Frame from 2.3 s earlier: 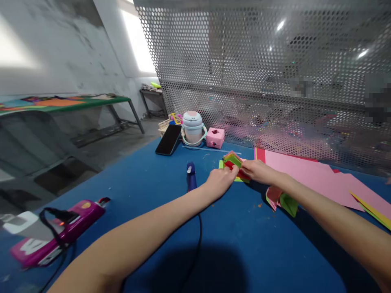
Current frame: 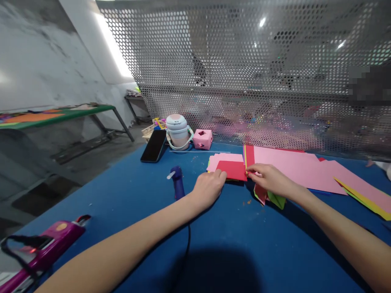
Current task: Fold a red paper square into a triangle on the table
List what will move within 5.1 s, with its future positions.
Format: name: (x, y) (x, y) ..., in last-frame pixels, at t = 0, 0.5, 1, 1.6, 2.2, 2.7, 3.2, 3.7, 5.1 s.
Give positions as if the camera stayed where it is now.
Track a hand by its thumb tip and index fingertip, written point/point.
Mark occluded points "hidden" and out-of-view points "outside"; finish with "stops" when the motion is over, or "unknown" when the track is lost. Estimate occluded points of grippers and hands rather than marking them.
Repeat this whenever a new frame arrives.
red paper square: (232, 170) (230, 167) (232, 157) (232, 161) (234, 163) (233, 163) (232, 171) (228, 174) (267, 225)
left hand: (218, 181)/(220, 181) (220, 183)/(220, 185) (230, 177)/(224, 177) (231, 178)/(225, 176) (231, 170)/(228, 173) (229, 169)/(226, 175) (228, 179)/(226, 182) (218, 175)/(215, 180) (244, 215)/(237, 226)
right hand: (250, 174)/(244, 174) (245, 176)/(237, 174) (249, 165)/(245, 163) (248, 167)/(246, 164) (248, 165)/(248, 162) (247, 167)/(246, 166) (237, 180)/(235, 176) (235, 181)/(234, 183) (276, 210)/(269, 203)

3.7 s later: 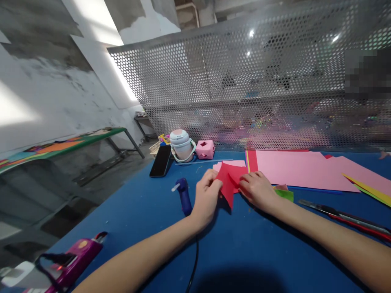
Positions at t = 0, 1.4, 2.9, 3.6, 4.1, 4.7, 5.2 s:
red paper square: (230, 181) (274, 230) (266, 245) stops
left hand: (220, 183)/(217, 189) (250, 221)/(244, 233) (244, 220)/(242, 226) (250, 238)/(253, 244) (262, 259)/(256, 267) (262, 258)/(255, 265) (262, 258)/(256, 261)
right hand: (239, 188)/(239, 189) (283, 214)/(275, 207) (278, 237)/(270, 237) (274, 242)/(270, 248) (277, 253)/(276, 259) (278, 256)/(280, 263) (278, 260)/(283, 265)

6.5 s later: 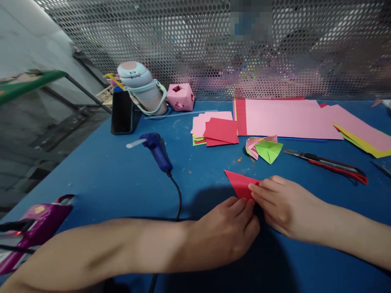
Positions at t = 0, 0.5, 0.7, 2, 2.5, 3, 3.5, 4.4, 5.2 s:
red paper square: (243, 186) (239, 190) (242, 186) (248, 187) (250, 190) (248, 181) (250, 174) (252, 191) (246, 190)
left hand: (252, 230)/(254, 222) (250, 232)/(248, 231) (250, 231)/(249, 226) (251, 226)/(250, 225) (232, 181)/(246, 174) (240, 177)/(243, 176) (244, 168)/(243, 163) (232, 174)/(237, 179) (226, 174)/(231, 181)
right hand: (259, 209)/(254, 203) (242, 185)/(229, 177) (263, 195)/(248, 184) (286, 203)/(267, 196) (275, 195)/(263, 180) (265, 170)/(258, 173) (261, 168)/(260, 154) (257, 177)/(256, 177) (260, 199)/(252, 199)

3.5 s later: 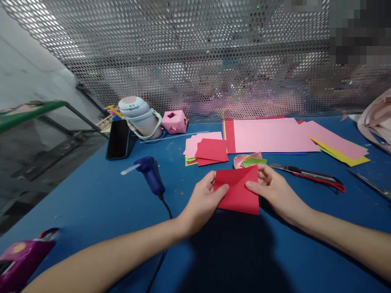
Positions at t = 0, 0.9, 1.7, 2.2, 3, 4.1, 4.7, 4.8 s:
red paper square: (238, 190) (242, 207) (237, 207) (235, 207) (235, 206) (240, 206) stops
left hand: (232, 185)/(231, 180) (222, 192)/(227, 196) (217, 192)/(221, 199) (217, 192)/(221, 199) (214, 190)/(221, 194) (248, 256)/(254, 241) (249, 254)/(251, 243) (248, 254)/(251, 242)
right hand: (247, 184)/(246, 170) (246, 193)/(245, 193) (250, 215)/(243, 216) (250, 219)/(244, 221) unknown

